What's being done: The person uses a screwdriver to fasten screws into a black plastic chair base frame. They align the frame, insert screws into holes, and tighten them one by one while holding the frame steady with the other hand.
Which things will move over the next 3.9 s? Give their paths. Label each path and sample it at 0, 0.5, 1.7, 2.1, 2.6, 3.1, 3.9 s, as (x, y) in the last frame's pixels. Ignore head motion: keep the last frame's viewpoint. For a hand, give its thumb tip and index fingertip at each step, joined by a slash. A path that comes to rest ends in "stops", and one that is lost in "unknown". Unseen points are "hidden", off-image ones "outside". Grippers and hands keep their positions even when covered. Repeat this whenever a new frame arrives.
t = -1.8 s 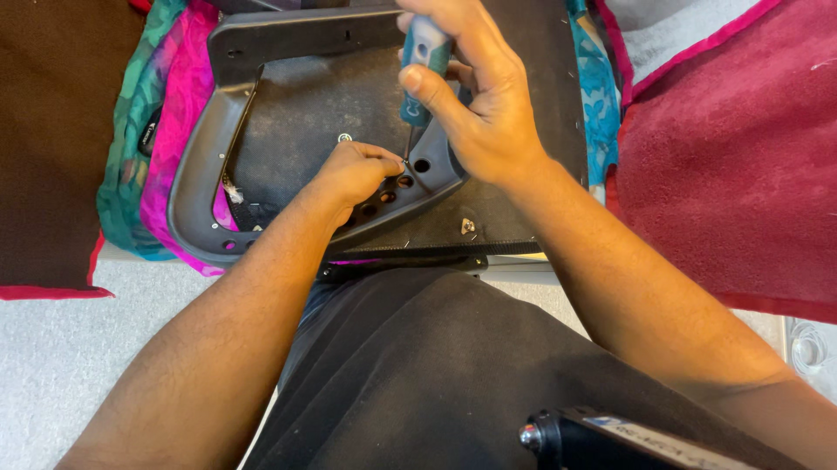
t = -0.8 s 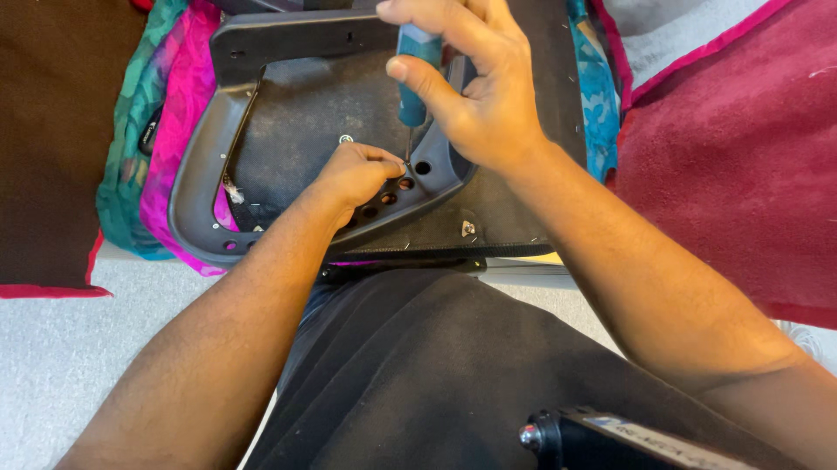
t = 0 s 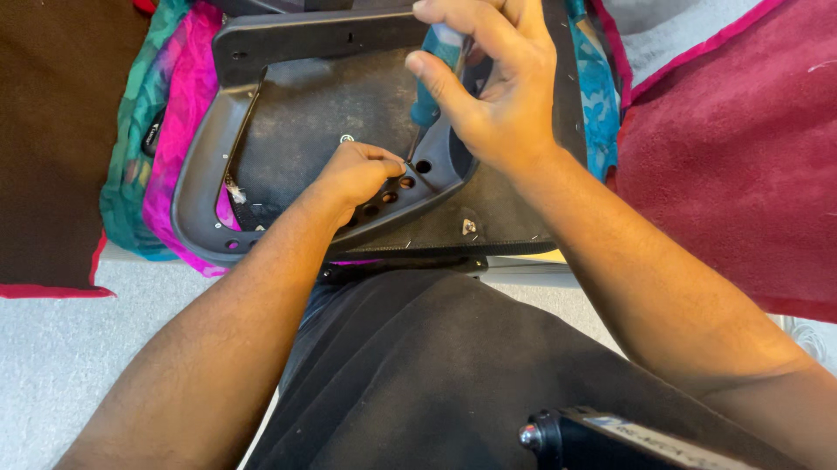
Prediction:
teal-handled screwdriver: (433, 81) (426, 79) (425, 81) (424, 79) (413, 92) (423, 83) (415, 89)
right hand: (422, 63)/(428, 14) (418, 72)/(421, 12) (436, 78)/(419, 14) (431, 71)/(420, 0) (418, 83)/(416, 21) stops

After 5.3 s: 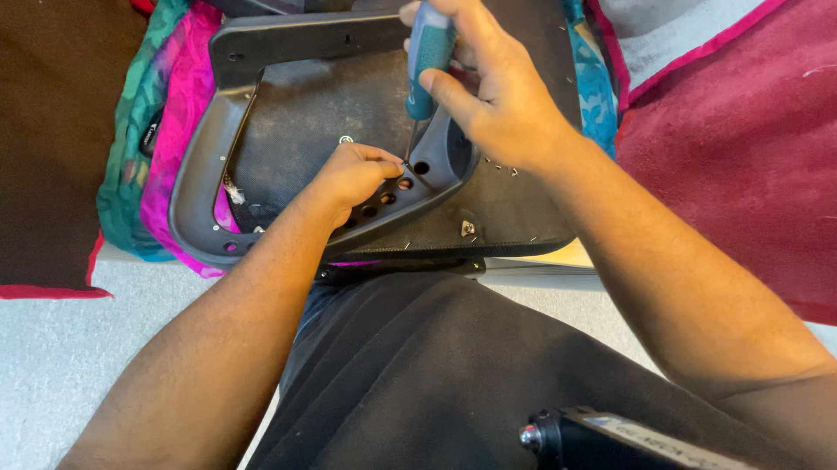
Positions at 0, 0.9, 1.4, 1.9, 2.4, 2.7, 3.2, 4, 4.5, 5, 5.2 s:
teal-handled screwdriver: (425, 73) (412, 67) (401, 77) (384, 79) (438, 76) (573, 97) (522, 163) (498, 167) (559, 165) (513, 64) (478, 88)
black plastic chair armrest frame: (437, 178) (436, 182) (428, 192) (419, 199) (436, 178) (440, 172) (431, 201) (358, 207) (356, 223) (365, 215) (369, 213)
left hand: (399, 168)/(404, 170) (400, 168)/(405, 170) (403, 167)/(406, 170) (405, 168)/(407, 173) (402, 166)/(408, 170) (407, 158)/(410, 162) (418, 189)/(404, 188) (341, 198)/(320, 193) (414, 187)/(384, 155) (415, 168)/(400, 172) (407, 166)/(405, 169)
right hand: (421, 88)/(411, 10) (399, 104)/(408, 18) (390, 111)/(390, 33) (362, 110)/(364, 34) (417, 83)/(456, 16) (596, 14)/(615, 7) (492, 117)/(507, 100) (461, 157)/(482, 133) (577, 112)/(563, 90) (589, 10)/outside (514, 51)/(551, 6)

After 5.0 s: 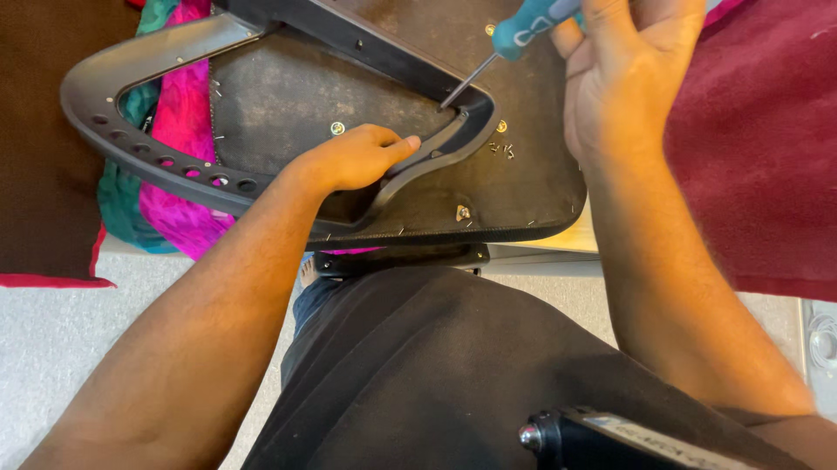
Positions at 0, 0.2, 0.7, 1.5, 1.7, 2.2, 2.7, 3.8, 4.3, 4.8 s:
teal-handled screwdriver: (519, 35) (483, 59) (477, 76) (597, 111) (553, 130) (534, 114) (528, 106) stops
small metal screw: hidden hidden hidden hidden hidden hidden (513, 154) (512, 156) (510, 157) (422, 134)
right hand: outside (521, 18)/outside (486, 60)/(524, 13) (587, 73)/(600, 55) (537, 113)/(553, 81) (532, 147)/(536, 131) (516, 161)/(520, 153) (515, 167)/(519, 156) (512, 163)/(517, 156) (426, 134)/(430, 128)

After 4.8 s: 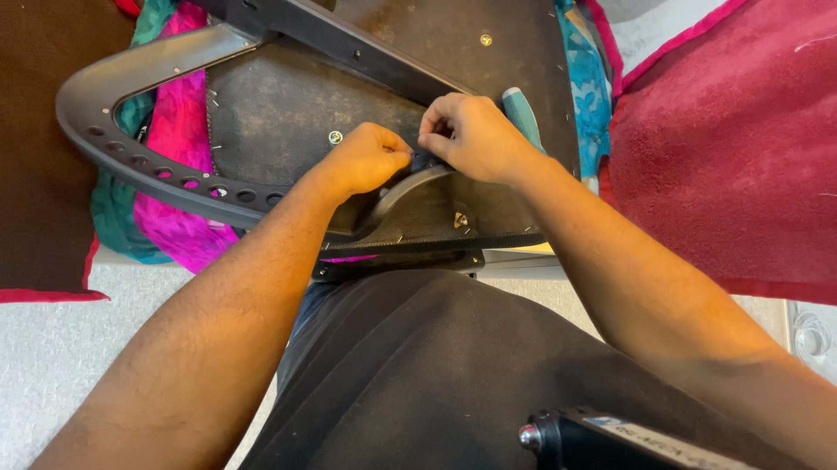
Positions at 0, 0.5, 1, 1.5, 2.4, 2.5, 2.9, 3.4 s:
teal-handled screwdriver: (522, 117) (522, 117) (522, 117) (510, 116) (502, 32) (489, 41) (474, 60) (466, 68)
right hand: (424, 144)/(427, 139) (420, 159)/(422, 153) (423, 153)/(416, 150) (498, 95)/(518, 74) (525, 20)/outside (491, 39)/outside (453, 83)/outside (443, 94)/(514, 16)

